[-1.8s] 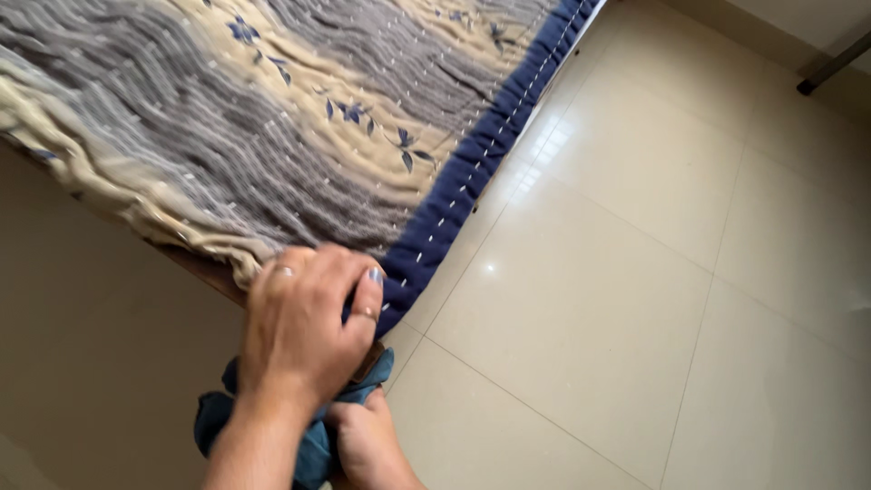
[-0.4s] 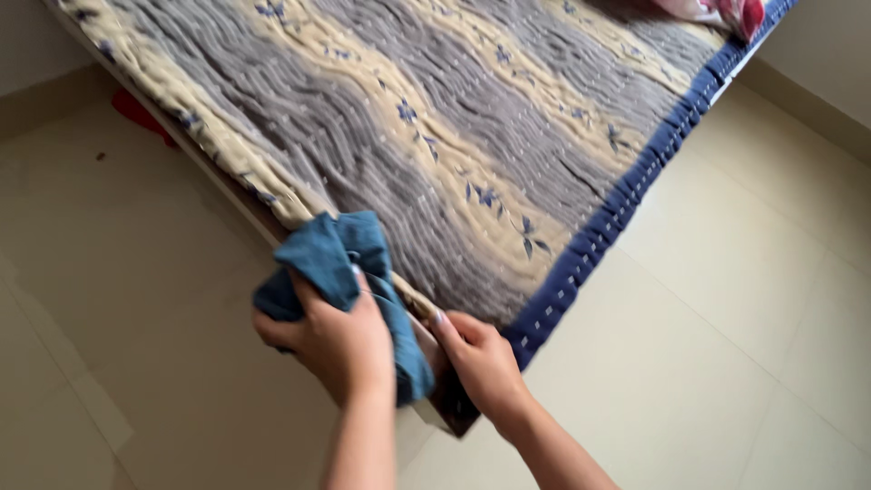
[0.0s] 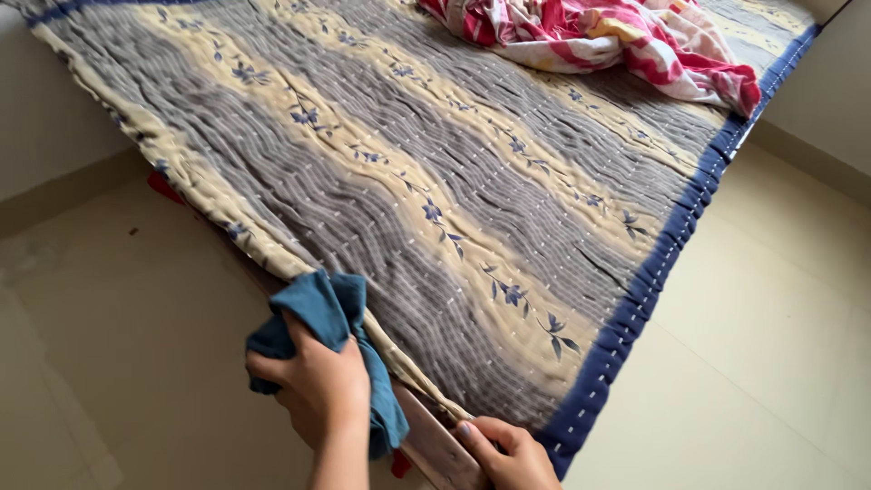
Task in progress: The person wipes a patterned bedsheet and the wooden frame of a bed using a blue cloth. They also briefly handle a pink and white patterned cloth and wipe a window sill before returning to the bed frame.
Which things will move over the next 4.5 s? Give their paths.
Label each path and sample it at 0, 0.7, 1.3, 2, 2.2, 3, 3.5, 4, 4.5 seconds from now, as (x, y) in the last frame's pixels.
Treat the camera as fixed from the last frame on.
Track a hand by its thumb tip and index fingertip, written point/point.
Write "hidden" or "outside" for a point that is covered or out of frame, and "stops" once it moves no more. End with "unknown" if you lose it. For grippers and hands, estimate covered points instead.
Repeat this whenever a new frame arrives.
blue cloth: (327, 327) (294, 304) (312, 340) (282, 245) (304, 153) (290, 233) stops
grey and cream floral quilted bedsheet: (435, 170) (423, 175) (411, 179) (419, 172) (421, 182) (419, 217) (416, 210) (417, 215) (416, 219)
left hand: (344, 321)/(280, 300) (319, 303)/(255, 285) (338, 348)/(286, 329) (277, 271)/(274, 226) (296, 214)/(323, 176) (423, 394)/(443, 366) (411, 371)/(454, 334) (381, 365)/(406, 358) (398, 358)/(417, 350)

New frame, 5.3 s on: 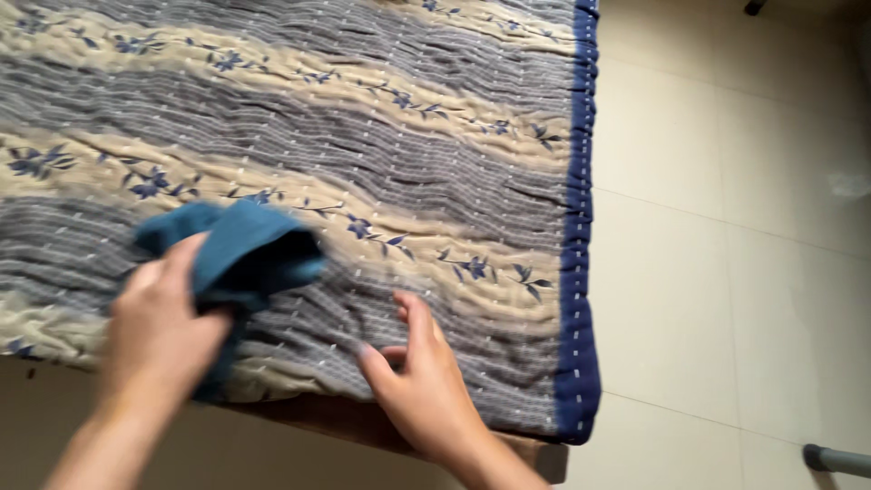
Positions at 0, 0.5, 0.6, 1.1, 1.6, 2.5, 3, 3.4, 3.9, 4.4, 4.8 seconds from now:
blue cloth: (234, 259) (458, 238) (433, 218) (481, 226) stops
grey and cream floral quilted bedsheet: (306, 177) (306, 177) (306, 177) (307, 168) (306, 158) (309, 166) (307, 177) (306, 178) (296, 171) (289, 167) (289, 163)
left hand: (227, 310)/(206, 240) (235, 324)/(264, 281) (177, 346)/(200, 302) (180, 332)/(200, 290) (202, 327)/(225, 285) (189, 310)/(204, 263) (188, 331)/(206, 283) (185, 300)/(198, 295) (117, 303)/(163, 286) (121, 326)/(153, 310) (358, 413)/(397, 350)
right hand: (371, 349)/(402, 293) (467, 249)/(489, 186) (421, 258)/(431, 199) (282, 382)/(307, 345) (297, 349)/(298, 326) (299, 328)/(290, 323) (310, 338)/(303, 314) (307, 333)/(292, 315) (363, 362)/(338, 343) (395, 380)/(342, 357) (450, 402)/(405, 359)

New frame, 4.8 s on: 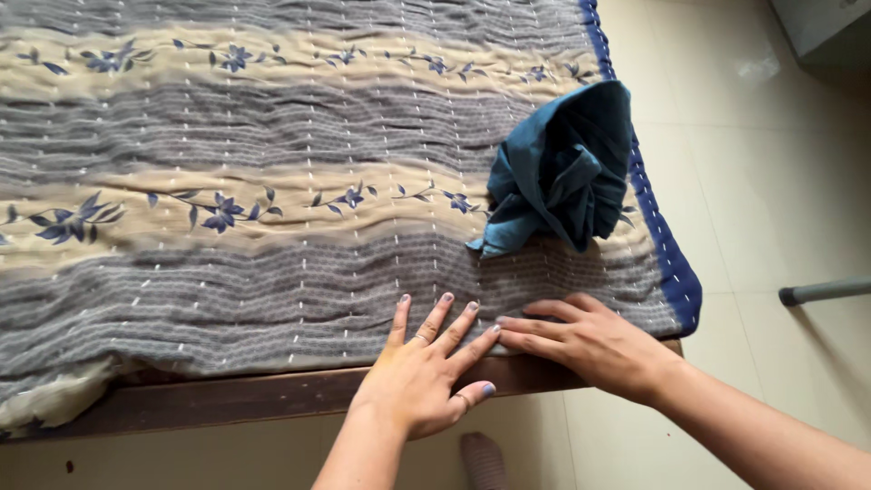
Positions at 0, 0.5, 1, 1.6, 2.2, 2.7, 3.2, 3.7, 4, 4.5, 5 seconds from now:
grey and cream floral quilted bedsheet: (313, 166) (326, 172) (339, 174) (317, 165) (162, 160) (38, 166) (19, 163) outside outside outside outside
left hand: (491, 391)/(497, 323) (510, 389)/(509, 351) (528, 348)/(531, 274) (434, 390)/(444, 340) outside outside outside outside outside outside outside
right hand: (559, 355)/(506, 330) (643, 330)/(631, 300) (626, 330)/(661, 302) (472, 374)/(481, 334) (53, 438)/(44, 363) outside outside outside outside outside outside

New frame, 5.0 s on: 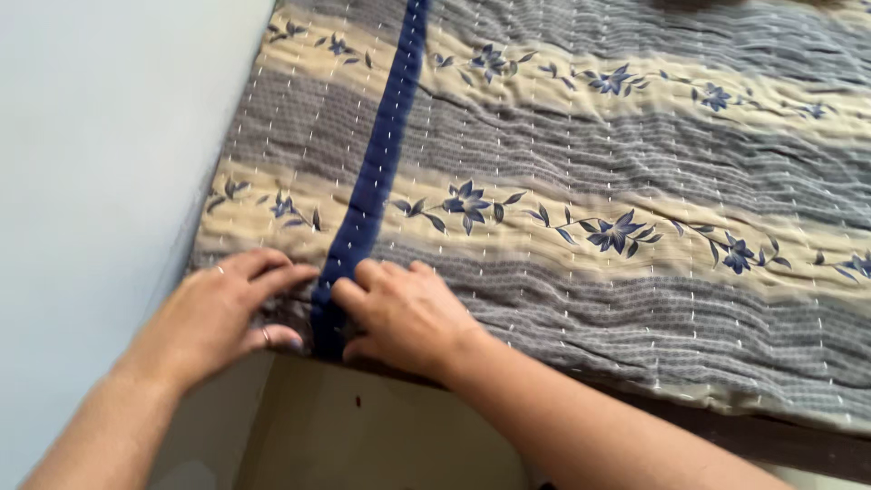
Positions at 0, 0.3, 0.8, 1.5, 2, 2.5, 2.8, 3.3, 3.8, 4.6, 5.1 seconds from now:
grey and cream floral quilted bedsheet: (544, 184) (562, 193) (572, 193) (574, 196) (573, 202) (567, 207) (566, 214) (564, 227) (569, 222) (586, 229) (586, 229)
left hand: (298, 347)/(310, 276) (295, 310)/(318, 287) (194, 289)/(215, 266) (307, 321)/(330, 266) (280, 282)/(301, 267) (199, 328)/(240, 298) (333, 321)/(343, 282) (390, 356)/(447, 334) (277, 351)/(348, 328) (651, 384)/(650, 361) (694, 392)/(738, 365)
right hand: (356, 353)/(349, 310) (368, 316)/(360, 307) (361, 327)/(346, 313) (362, 315)/(356, 299) (384, 327)/(373, 311) (398, 386)/(374, 344) (443, 402)/(440, 345) (606, 408)/(556, 366) (694, 457)/(630, 400) (813, 448)/(796, 393) (782, 410)/(766, 354)

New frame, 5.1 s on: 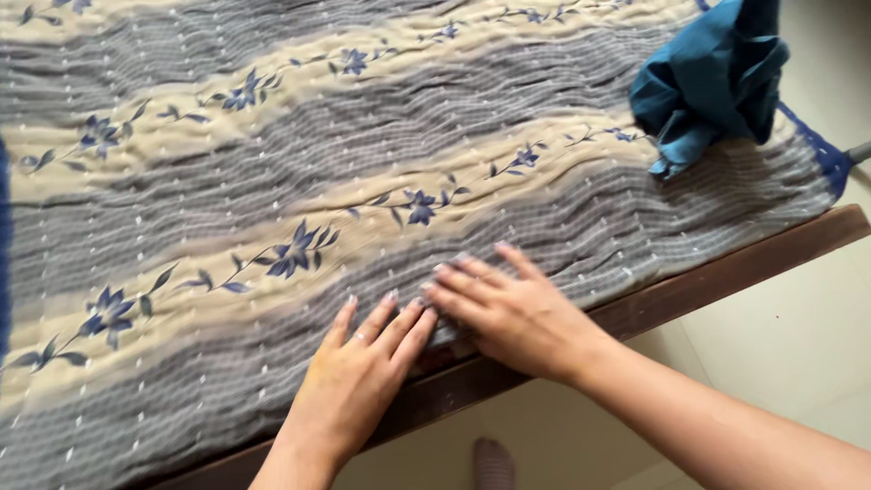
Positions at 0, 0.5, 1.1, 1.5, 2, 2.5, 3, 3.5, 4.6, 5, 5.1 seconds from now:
blue cloth: (710, 84) (710, 84) (710, 84) (710, 84) (710, 84) (710, 84) (710, 84) (621, 116) (454, 305) (635, 282) (612, 325)
grey and cream floral quilted bedsheet: (340, 191) (340, 191) (340, 191) (340, 191) (277, 208) (331, 147) stops
left hand: (397, 359)/(422, 309) (378, 401)/(408, 359) (347, 391)/(345, 369) (95, 486)/(26, 451) outside (76, 354)/(60, 340) (458, 300)/(425, 252) (529, 283)/(495, 235) (394, 344)/(378, 298) (397, 356)/(377, 303) (398, 360)/(381, 306)
right hand: (474, 328)/(434, 285) (493, 352)/(431, 346) (414, 384)/(409, 360) (282, 386)/(257, 332) (76, 458)/(62, 380) (136, 427)/(133, 362) (536, 241)/(571, 163) (610, 123)/(635, 47) (458, 361)/(457, 313) (615, 329)/(641, 282) (566, 358)/(584, 311)

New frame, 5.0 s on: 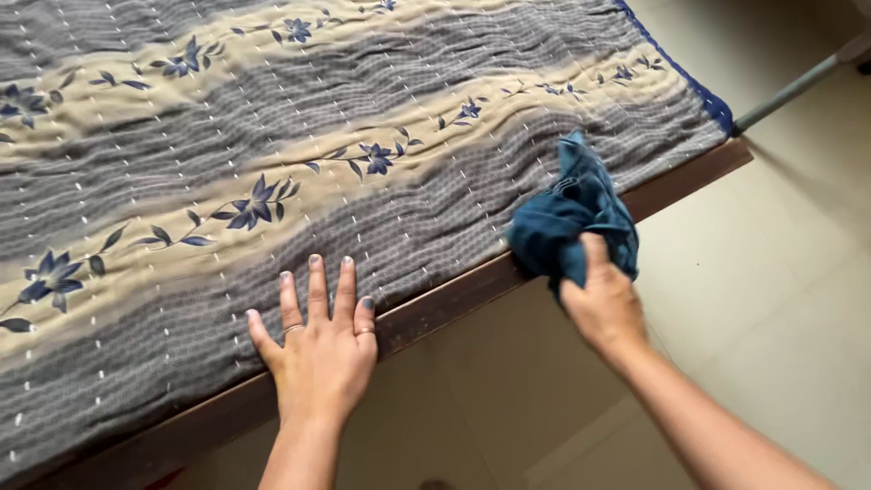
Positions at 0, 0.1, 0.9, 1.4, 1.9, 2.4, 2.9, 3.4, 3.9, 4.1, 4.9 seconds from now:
blue cloth: (574, 225) (556, 256) outside (134, 404) outside outside outside outside outside outside outside
left hand: (363, 312)/(343, 265) (365, 317)/(347, 268) outside (262, 412)/(257, 346) outside outside outside outside outside outside outside
right hand: (563, 282)/(583, 240) (522, 309)/(536, 267) (215, 425)/(216, 362) (302, 375)/(314, 334) outside outside outside outside outside outside outside

